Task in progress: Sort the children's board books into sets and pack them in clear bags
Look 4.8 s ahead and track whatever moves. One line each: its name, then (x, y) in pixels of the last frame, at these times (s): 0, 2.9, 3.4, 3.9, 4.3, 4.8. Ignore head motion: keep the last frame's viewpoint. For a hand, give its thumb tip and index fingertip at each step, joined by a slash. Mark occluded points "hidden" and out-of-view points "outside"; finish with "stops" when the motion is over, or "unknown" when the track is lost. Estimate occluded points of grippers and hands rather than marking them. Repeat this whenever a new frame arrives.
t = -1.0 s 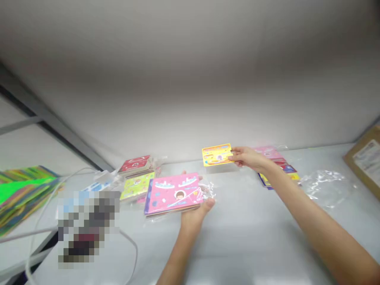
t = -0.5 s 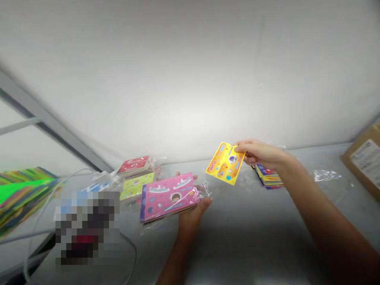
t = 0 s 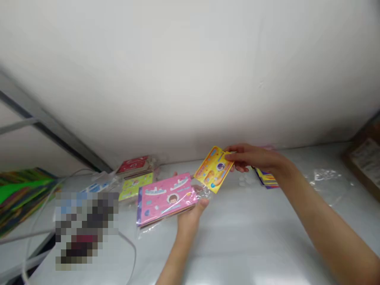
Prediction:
yellow board book: (214, 169) (202, 174) (199, 172) (196, 176) (193, 190) (191, 191)
clear bag of board books: (167, 200) (159, 200) (158, 202) (158, 204) (169, 200) (172, 202)
left hand: (205, 197)/(199, 191) (192, 192)/(182, 176) unknown
right hand: (224, 159)/(224, 162) (212, 165)/(213, 169) (210, 162)/(210, 166) (209, 170)/(210, 180) (205, 183)/(225, 202) (218, 172)/(210, 180)

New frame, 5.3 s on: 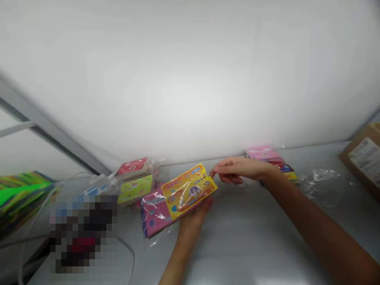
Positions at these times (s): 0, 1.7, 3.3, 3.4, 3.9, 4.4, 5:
yellow board book: (189, 191) (227, 220) (173, 194) (175, 195) (199, 198) (201, 198) (214, 207)
clear bag of board books: (172, 205) (227, 218) (176, 195) (178, 195) (201, 197) (203, 197) (217, 206)
left hand: (210, 196)/(208, 195) (209, 193)/(212, 183) (188, 184)/(153, 173) (190, 185)/(156, 174) (211, 201)/(184, 171) (214, 203)/(187, 172) (228, 217)/(208, 177)
right hand: (214, 173)/(215, 184) (221, 191)/(228, 200) (202, 207)/(193, 204) (209, 210)/(200, 206) (230, 200)/(223, 193) (231, 199)/(229, 198) (259, 178)/(253, 174)

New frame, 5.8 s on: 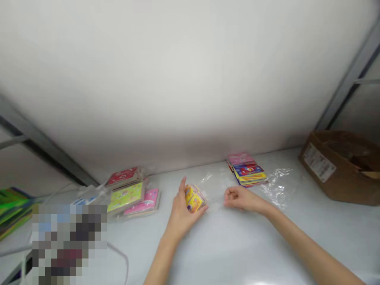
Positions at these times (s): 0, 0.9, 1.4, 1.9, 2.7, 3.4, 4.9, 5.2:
yellow board book: (193, 199) (192, 200) (194, 201) (195, 201) (200, 207) (194, 201) stops
clear bag of board books: (195, 199) (195, 198) (196, 199) (197, 199) (203, 205) (196, 200) stops
left hand: (204, 206)/(185, 178) (203, 204)/(184, 179) (205, 206)/(186, 180) (205, 207)/(187, 180) (211, 217)/(197, 183) (204, 205)/(186, 180) stops
right hand: (224, 206)/(229, 203) (220, 193)/(218, 194) (218, 202)/(217, 207) (219, 199)/(219, 206) (230, 181)/(223, 184) (216, 203)/(215, 210) (218, 204)/(219, 220) (220, 202)/(217, 213)

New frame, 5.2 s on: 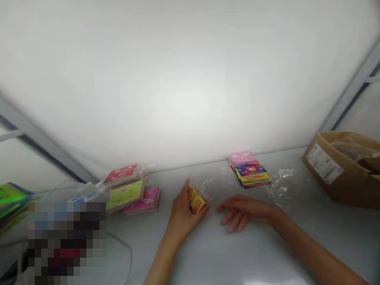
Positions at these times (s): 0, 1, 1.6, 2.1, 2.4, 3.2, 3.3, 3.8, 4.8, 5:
left hand: (206, 206)/(189, 179) (207, 208)/(190, 180) (210, 213)/(194, 182) (207, 208)/(190, 180) (202, 201)/(183, 178) (205, 205)/(187, 179) (205, 205)/(188, 179) (208, 210)/(192, 180) (203, 202)/(184, 178) (203, 202)/(184, 179)
right hand: (222, 202)/(218, 213) (220, 214)/(228, 232) (236, 187)/(224, 196) (232, 187)/(221, 193) (221, 198)/(214, 203) (222, 201)/(215, 208) (229, 193)/(219, 200) (239, 178)/(221, 180) (218, 199)/(209, 201) (220, 197)/(210, 201)

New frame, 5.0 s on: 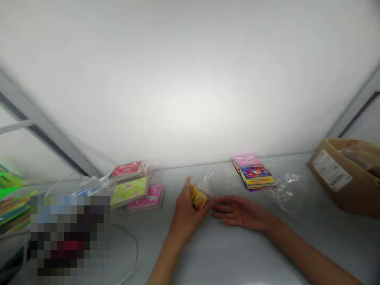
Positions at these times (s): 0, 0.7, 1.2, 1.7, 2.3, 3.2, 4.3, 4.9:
left hand: (209, 202)/(189, 178) (209, 206)/(194, 179) (208, 205)/(192, 179) (210, 205)/(194, 179) (211, 206)/(194, 179) (210, 207)/(195, 179) (210, 206)/(195, 179) (212, 210)/(198, 180)
right hand: (226, 198)/(216, 202) (242, 181)/(227, 182) (224, 201)/(213, 200) (222, 205)/(211, 204) (222, 206)/(212, 209) (227, 194)/(220, 194) (226, 193)/(219, 194) (242, 182)/(224, 181)

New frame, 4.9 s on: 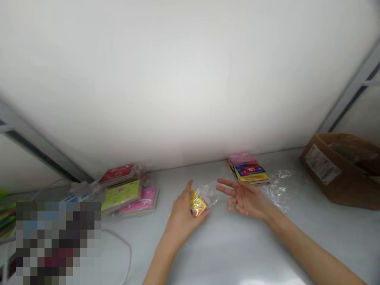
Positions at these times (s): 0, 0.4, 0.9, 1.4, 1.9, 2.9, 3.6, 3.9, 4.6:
yellow board book: (197, 204) (194, 201) (190, 199) (191, 199) (197, 205) (189, 199) (189, 200) (189, 199) (186, 197)
clear bag of board books: (199, 202) (197, 199) (193, 197) (194, 197) (199, 202) (192, 197) (192, 197) (192, 197) (189, 197)
left hand: (207, 211)/(191, 181) (204, 206)/(187, 179) (202, 202)/(182, 178) (202, 203)/(183, 178) (207, 213)/(192, 181) (200, 200)/(180, 177) (201, 202)/(182, 178) (200, 201)/(181, 178) (197, 197)/(177, 176)
right hand: (235, 181)/(218, 181) (232, 179)/(220, 179) (212, 208)/(202, 211) (213, 211)/(205, 216) (237, 180)/(220, 183) (208, 214)/(197, 208) (209, 213)/(198, 214) (209, 215)/(198, 215) (209, 212)/(198, 207)

